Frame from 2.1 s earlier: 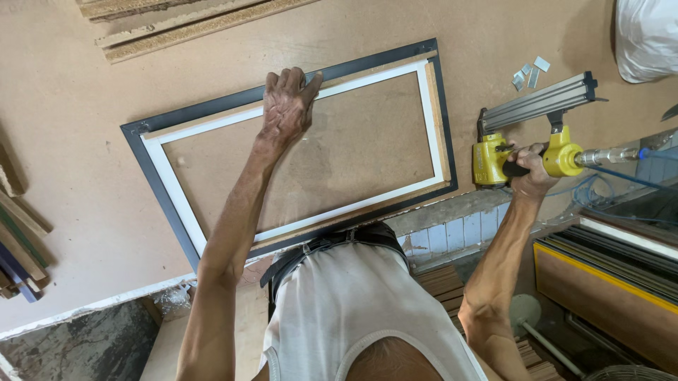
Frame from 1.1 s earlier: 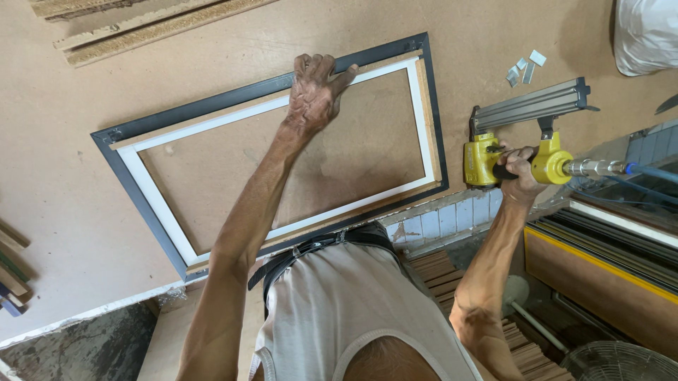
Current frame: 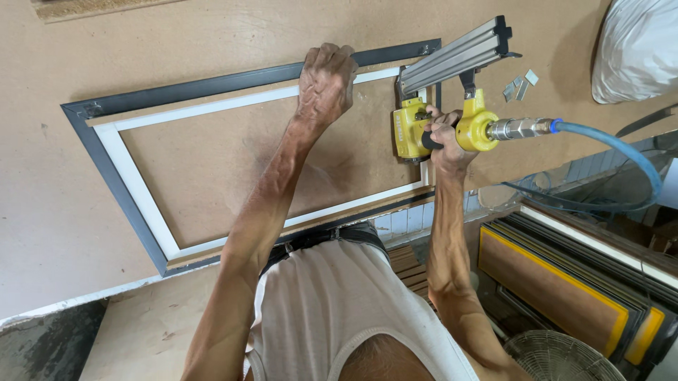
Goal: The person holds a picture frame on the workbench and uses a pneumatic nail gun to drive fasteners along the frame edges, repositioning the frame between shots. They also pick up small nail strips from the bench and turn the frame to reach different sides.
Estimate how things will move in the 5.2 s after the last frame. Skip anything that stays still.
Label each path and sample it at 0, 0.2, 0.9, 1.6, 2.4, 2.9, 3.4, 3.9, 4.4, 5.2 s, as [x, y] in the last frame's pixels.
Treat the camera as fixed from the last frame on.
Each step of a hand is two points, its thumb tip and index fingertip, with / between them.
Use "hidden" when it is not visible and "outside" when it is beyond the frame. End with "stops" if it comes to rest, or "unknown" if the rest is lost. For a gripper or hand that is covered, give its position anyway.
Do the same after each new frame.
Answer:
yellow pneumatic nail gun: [447, 109] [456, 111] [391, 129] [359, 141] [245, 176] [248, 182] [295, 150] [285, 128] [272, 121] [166, 126]
black picture frame with white border: [270, 159] [277, 159] [273, 169] [272, 178] [274, 189] [278, 190] [264, 177] [264, 177] [276, 172] [279, 166]
long wooden strip: [254, 90] [264, 92] [260, 98] [256, 108] [255, 120] [258, 121] [260, 101] [260, 101] [260, 101] hidden
short wooden strip: hidden hidden hidden hidden outside outside outside [87, 214] [122, 186] [138, 169]
left hand: [351, 71]/[351, 64] [362, 72]/[362, 65] [305, 89]/[305, 76] [272, 104]/[271, 99] [150, 142]/[155, 129] [156, 142]/[164, 130] outside [117, 204]/[105, 199] [129, 168]/[117, 167] [151, 160]/[135, 161]
right hand: [438, 126]/[446, 125] [450, 130]/[456, 133] [383, 156]/[392, 157] [355, 169]/[359, 170] [244, 203]/[248, 200] [250, 210]/[254, 200] [298, 168]/[305, 156] [294, 151]/[295, 139] [288, 142]/[290, 139] [204, 142]/[204, 137]

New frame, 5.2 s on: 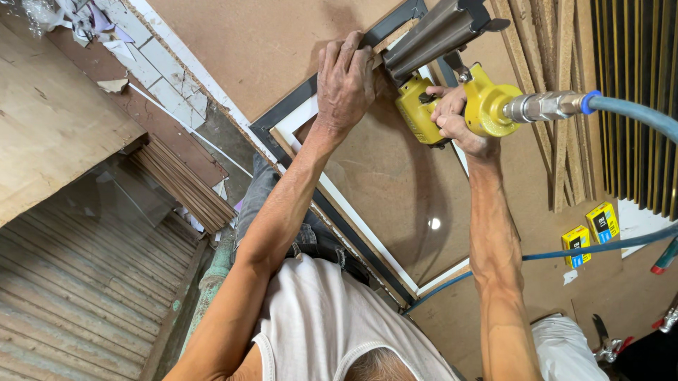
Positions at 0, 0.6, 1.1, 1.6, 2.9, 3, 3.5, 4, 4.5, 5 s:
yellow pneumatic nail gun: [450, 85] [447, 77] [441, 71] [443, 83] [375, 128] [376, 128] [380, 131] [466, 271] [469, 340] [473, 318]
black picture frame with white border: [392, 169] [393, 164] [393, 164] [393, 164] [399, 170] [399, 170] [400, 172] [395, 164] [378, 161] [395, 170]
long wooden strip: [452, 136] [452, 136] [452, 136] [452, 136] [452, 136] [452, 136] [452, 136] [452, 136] [456, 139] [497, 117]
short wooden strip: [376, 59] [372, 56] [367, 50] [367, 50] [367, 50] [367, 50] [367, 50] [367, 50] [368, 32] [354, 16]
short wooden strip: hidden hidden hidden outside [322, 93] [324, 92] [326, 93] [292, 74] [258, 54] [246, 127]
left hand: [367, 61]/[363, 47] [367, 26]/[351, 9] unknown
right hand: [443, 117]/[453, 118] [442, 115]/[451, 114] [437, 100]/[444, 104] [436, 97]/[446, 94] [383, 149]/[387, 148] [383, 150]/[387, 150] [386, 153]/[389, 153] [451, 274]/[463, 272] [461, 339]/[453, 327] [403, 267]/[399, 246]

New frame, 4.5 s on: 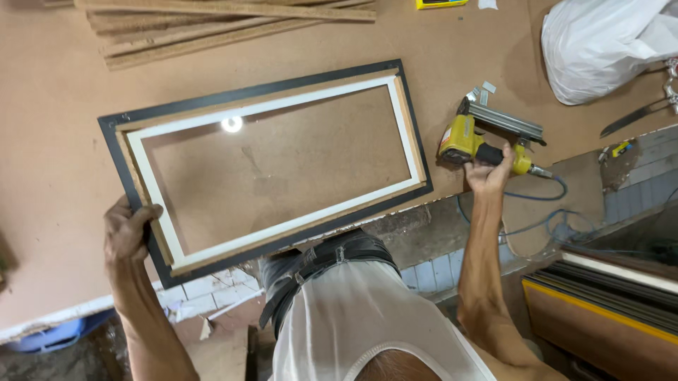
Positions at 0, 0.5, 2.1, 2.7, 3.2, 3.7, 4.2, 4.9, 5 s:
yellow pneumatic nail gun: [489, 141] [464, 127] stops
black picture frame with white border: [273, 169] [255, 168] outside hidden hidden hidden hidden hidden hidden
black picture frame with white border: hidden hidden outside outside outside outside [268, 160] [276, 152] [276, 152]
long wooden strip: [260, 99] [241, 61] hidden hidden hidden hidden hidden hidden hidden
short wooden strip: [128, 161] [84, 181] hidden hidden hidden hidden hidden hidden hidden
short wooden strip: [159, 235] [167, 279] hidden hidden hidden hidden hidden hidden hidden
long wooden strip: [228, 7] [228, 7] [228, 7] [228, 7] [228, 7] [228, 7] [228, 7] [228, 7] outside
left hand: [157, 207]/[152, 196] [119, 251]/[101, 227] outside [178, 119]/[166, 103] outside outside [140, 218]/[132, 221] [232, 36]/[231, 22] [235, 12]/[239, 2]
right hand: [508, 142]/[492, 145] [376, 184]/[357, 179] [122, 90]/[129, 46] [376, 18]/outside unknown

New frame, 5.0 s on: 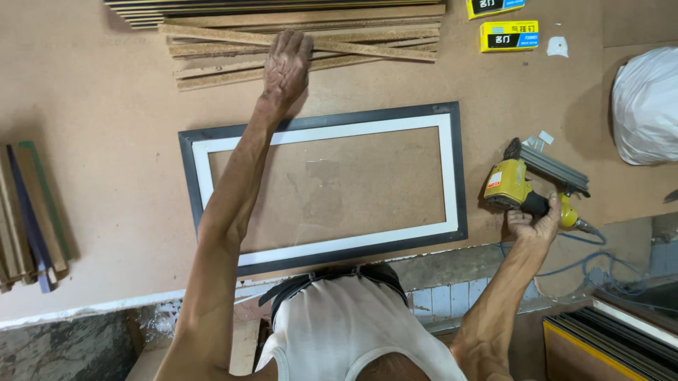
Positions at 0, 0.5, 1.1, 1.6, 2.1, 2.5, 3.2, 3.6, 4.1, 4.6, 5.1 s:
yellow pneumatic nail gun: [533, 186] [541, 176] [526, 174] [528, 174] [551, 174] [569, 178] [533, 169] [473, 159] [463, 153] [464, 155] [388, 160]
black picture frame with white border: [326, 187] [326, 187] [326, 187] [327, 182] [343, 188] [364, 185] [337, 186] [318, 195] [312, 202] [312, 200] [319, 195]
long wooden strip: [300, 42] [305, 93] [311, 138] [322, 134] [323, 134] [343, 123] [326, 134] [320, 144] [318, 150] [318, 151] [317, 142]
left hand: [307, 46]/[312, 36] [313, 96]/[313, 86] [318, 139]/[321, 130] [333, 136]/[334, 128] [375, 124]/[380, 118] [379, 117]/[378, 113] [395, 128]/[399, 119] [403, 128]/[403, 124] [404, 135]/[405, 129] [403, 134]/[406, 127] [333, 140]/[332, 132]
right hand: [555, 187]/[548, 189] [553, 184]/[567, 177] [520, 179]/[533, 175] [520, 182]/[530, 180] [510, 167]/[524, 159] [514, 161]/[524, 157] [506, 181]/[521, 175] [467, 189]/[473, 189] [463, 183]/[468, 182] [462, 186]/[468, 190] [397, 187]/[403, 187]

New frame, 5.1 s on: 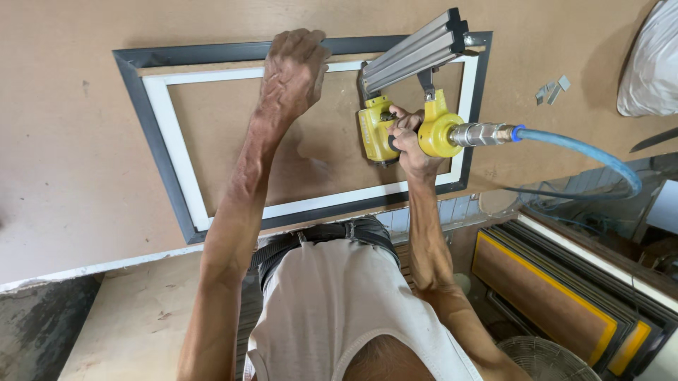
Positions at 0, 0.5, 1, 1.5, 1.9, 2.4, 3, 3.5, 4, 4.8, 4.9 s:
yellow pneumatic nail gun: [413, 108] [411, 107] [353, 115] [301, 110] [307, 120] [350, 85] [323, 63] [324, 70] [310, 48] [223, 45] [223, 44]
black picture frame with white border: [309, 135] [308, 137] [317, 134] [316, 131] [319, 131] [305, 124] [305, 124] [305, 124] [294, 126] [288, 134] [288, 134]
long wooden strip: [302, 61] [311, 61] [309, 56] [306, 54] [310, 57] [297, 35] stops
short wooden strip: hidden hidden hidden hidden hidden hidden [45, 135] [176, 112] [190, 103] [202, 103] [203, 103]
left hand: [327, 64]/[327, 51] [326, 57]/[329, 52] [248, 63]/[247, 48] [204, 58]/[213, 47] [215, 66]/[221, 53] outside [52, 159]/[43, 155] [186, 151]/[166, 140] [184, 116]/[160, 104] [197, 118]/[177, 112] [196, 118]/[178, 111]
right hand: [402, 131]/[410, 132] [399, 132]/[407, 133] [344, 137]/[353, 132] [296, 139]/[302, 127] [304, 149]/[312, 137] [358, 104]/[365, 93] [331, 82]/[333, 71] [331, 95]/[331, 85] [334, 71]/[330, 63] [263, 70]/[250, 61] [266, 71]/[250, 61]

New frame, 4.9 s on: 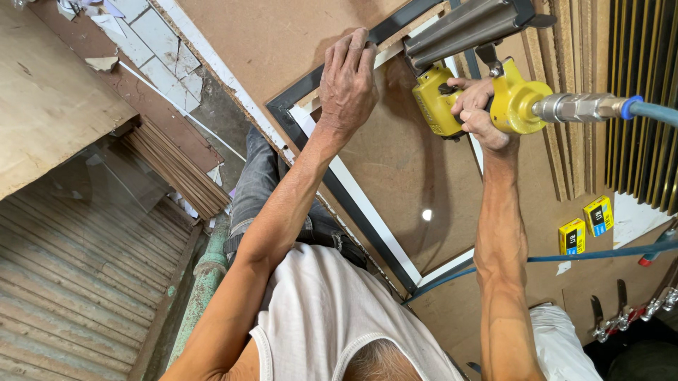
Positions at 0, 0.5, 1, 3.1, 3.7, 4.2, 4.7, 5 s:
yellow pneumatic nail gun: [480, 79] [464, 93] [405, 116] [445, 315] [437, 326] stops
black picture frame with white border: [397, 148] [396, 152] [403, 155] [413, 155] [393, 157] stops
long wooden strip: [476, 120] [476, 120] [476, 120] [367, 222] [350, 219] stops
short wooden strip: [376, 60] [375, 62] [361, 66] [478, 240] [447, 245] stops
long wooden strip: hidden hidden hidden hidden [520, 92] [486, 96] [436, 124] [441, 124]
left hand: [366, 62]/[370, 44] [365, 65]/[367, 44] [337, 99]/[326, 77] [491, 242]/[488, 234] [512, 97]/[532, 100] [495, 105]/[505, 106] [437, 124]/[448, 126] [445, 126]/[457, 127]
right hand: [469, 117]/[477, 105] [454, 129]/[462, 123] [403, 148]/[408, 146] [437, 316]/[444, 318] [431, 327]/[445, 332] stops

